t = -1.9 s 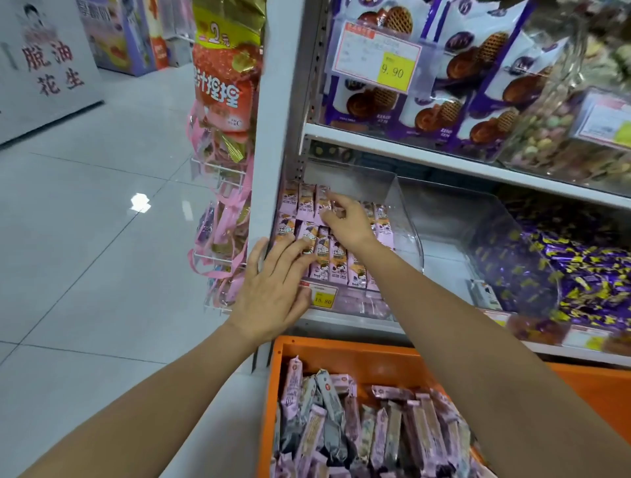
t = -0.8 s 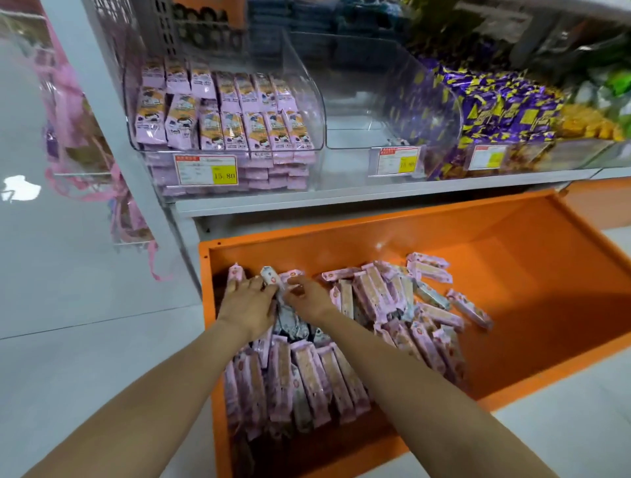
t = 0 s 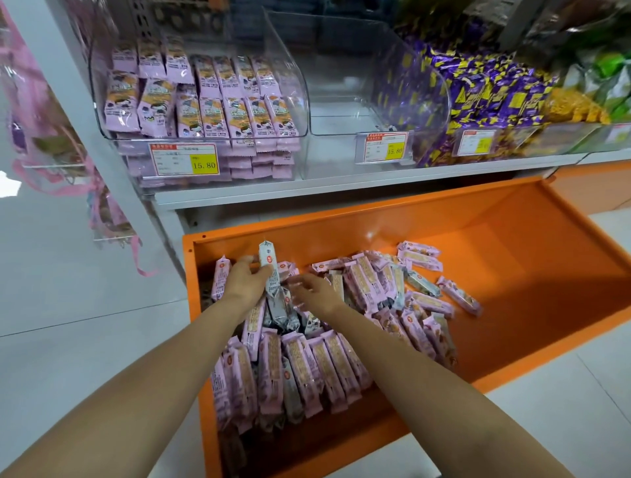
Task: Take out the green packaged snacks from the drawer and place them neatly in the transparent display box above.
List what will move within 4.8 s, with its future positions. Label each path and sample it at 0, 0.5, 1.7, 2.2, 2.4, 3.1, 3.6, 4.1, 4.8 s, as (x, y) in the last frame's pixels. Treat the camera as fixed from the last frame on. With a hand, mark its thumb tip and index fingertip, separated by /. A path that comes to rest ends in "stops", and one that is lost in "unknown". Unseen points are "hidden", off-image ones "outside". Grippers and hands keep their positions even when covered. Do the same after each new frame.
pair of green snack packets: (271, 274) (274, 283) (284, 262) (289, 256) (307, 252) (362, 152) (363, 66) (321, 138) (321, 145)
left hand: (270, 263)/(264, 258) (268, 264)/(264, 263) (291, 271)/(278, 265) (303, 259)/(293, 253) (318, 260)/(310, 246) (354, 135)/(331, 149) (310, 167)/(307, 97) (312, 178)/(304, 101) (311, 176)/(307, 102)
right hand: (288, 285)/(287, 282) (291, 317)/(294, 315) (296, 278)/(299, 264) (312, 255)/(311, 247) (319, 216)/(316, 208) (356, 114)/(356, 118) (371, 40)/(373, 37) (313, 113)/(315, 117) (319, 125)/(321, 125)

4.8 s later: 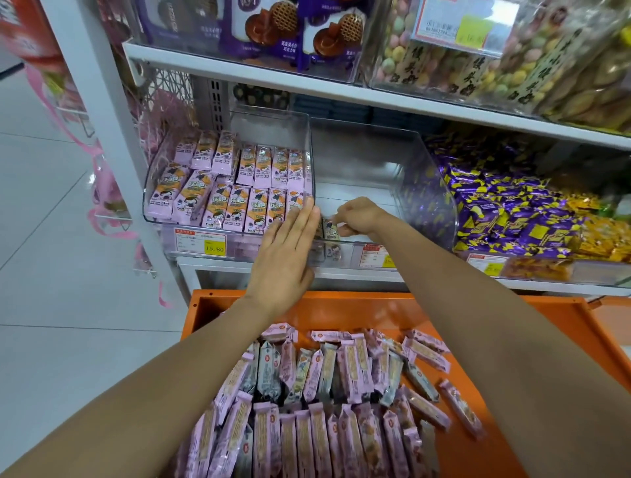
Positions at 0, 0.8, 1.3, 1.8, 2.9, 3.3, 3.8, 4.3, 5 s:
pair of pink snack packets: hidden hidden hidden (276, 363) (276, 357) (272, 358) (260, 334) (253, 264) (259, 164)
left hand: (306, 269)/(313, 210) (245, 385)/(249, 348) (244, 385)/(230, 354) (243, 381)/(242, 358) (276, 363)/(275, 347) (268, 367)/(271, 348) (267, 339)/(263, 326) (261, 268)/(251, 268) (210, 220)/(205, 200)
right hand: (333, 217)/(334, 219) (288, 353)/(282, 349) (276, 382)/(281, 372) (305, 368)/(303, 360) (283, 368)/(286, 354) (280, 374)/(285, 351) (269, 349)/(278, 321) (240, 308)/(262, 268) (249, 176)/(272, 163)

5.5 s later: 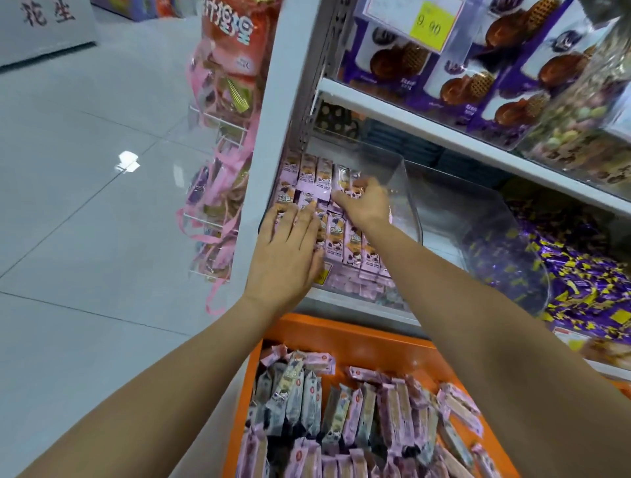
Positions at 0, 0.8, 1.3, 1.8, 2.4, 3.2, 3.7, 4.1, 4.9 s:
pair of green snack packets: hidden (299, 396) (298, 374) (325, 374) (344, 404) (357, 406) (351, 390) (378, 378) (488, 278)
left hand: (316, 246)/(308, 220) (289, 358)/(285, 327) (271, 391)/(258, 354) (279, 397)/(283, 362) (310, 408)/(304, 396) (316, 397)/(308, 386) (342, 395)/(339, 380) (379, 380)/(372, 373) (427, 278)/(420, 258)
right hand: (332, 190)/(352, 186) (336, 283)/(328, 280) (273, 391)/(274, 368) (315, 387)/(316, 379) (339, 415)/(335, 403) (356, 420)/(354, 406) (352, 409)/(365, 381) (368, 407)/(386, 371) (466, 288)/(484, 265)

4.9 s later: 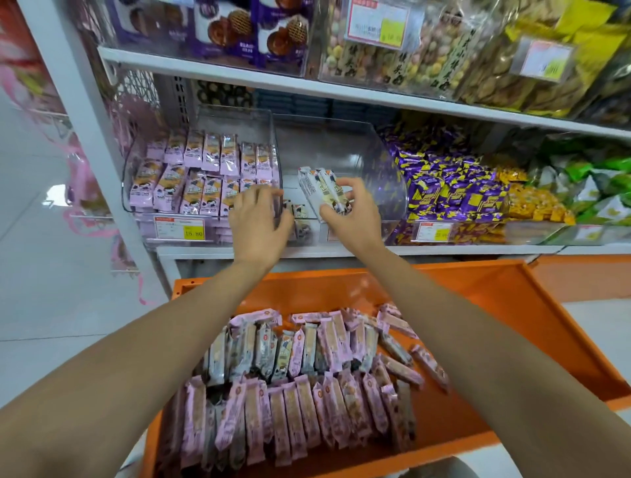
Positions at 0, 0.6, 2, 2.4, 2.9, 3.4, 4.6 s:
pair of green snack packets: (323, 191) (321, 199) (323, 221) stops
pair of pink snack packets: hidden hidden hidden hidden (245, 409) (246, 414) (263, 360)
left hand: (283, 207)/(278, 193) (280, 223)/(285, 189) (280, 230)/(287, 202) (276, 314)/(278, 308) (249, 382)/(239, 378) (250, 378)/(236, 367) (267, 346)/(257, 347)
right hand: (322, 207)/(335, 184) (322, 199)/(335, 187) (319, 188)/(311, 189) (298, 230)/(287, 228) (262, 376)/(260, 370) (249, 407)/(254, 394) (274, 333)/(276, 330)

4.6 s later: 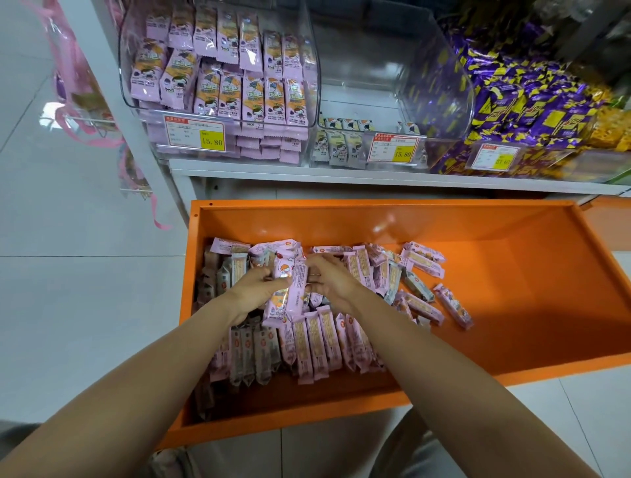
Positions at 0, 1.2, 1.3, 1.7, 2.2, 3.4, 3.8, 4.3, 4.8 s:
pair of pink snack packets: (287, 290) (266, 195) (263, 173) (246, 67) (212, 73) (215, 86) stops
pair of green snack packets: hidden hidden hidden hidden hidden (274, 271) (283, 272) (295, 275) (293, 245)
left hand: (293, 275)/(281, 276) (280, 201)/(269, 191) (275, 169)/(263, 170) (201, 119)/(183, 84) (183, 131)/(166, 85) (243, 282)/(241, 261) (269, 291)/(275, 267) (288, 275)/(282, 261) (284, 257)/(278, 249)
right hand: (300, 263)/(302, 261) (264, 235)/(283, 188) (262, 212)/(278, 165) (231, 91)/(254, 64) (180, 85)/(221, 69) (276, 286)/(275, 265) (291, 289)/(288, 282) (309, 285)/(313, 282) (302, 268)/(309, 251)

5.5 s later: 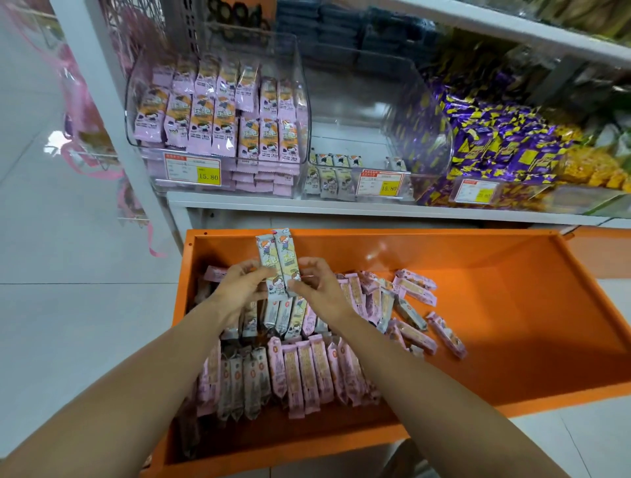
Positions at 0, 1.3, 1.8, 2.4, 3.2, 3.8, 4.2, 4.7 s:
pair of green snack packets: (279, 262) (284, 131) (363, 112) (371, 151) (377, 164) (379, 169) stops
left hand: (278, 270)/(275, 272) (232, 161)/(232, 142) (308, 147)/(316, 108) (326, 145)/(318, 102) (324, 146)/(315, 105) (323, 148)/(316, 110) (331, 207)/(337, 193) (297, 345)/(301, 326)
right hand: (288, 281)/(296, 264) (273, 145)/(302, 132) (355, 124)/(379, 114) (366, 151)/(386, 141) (370, 151)/(363, 136) (373, 153)/(365, 153) (367, 125)/(355, 126) (324, 315)/(321, 309)

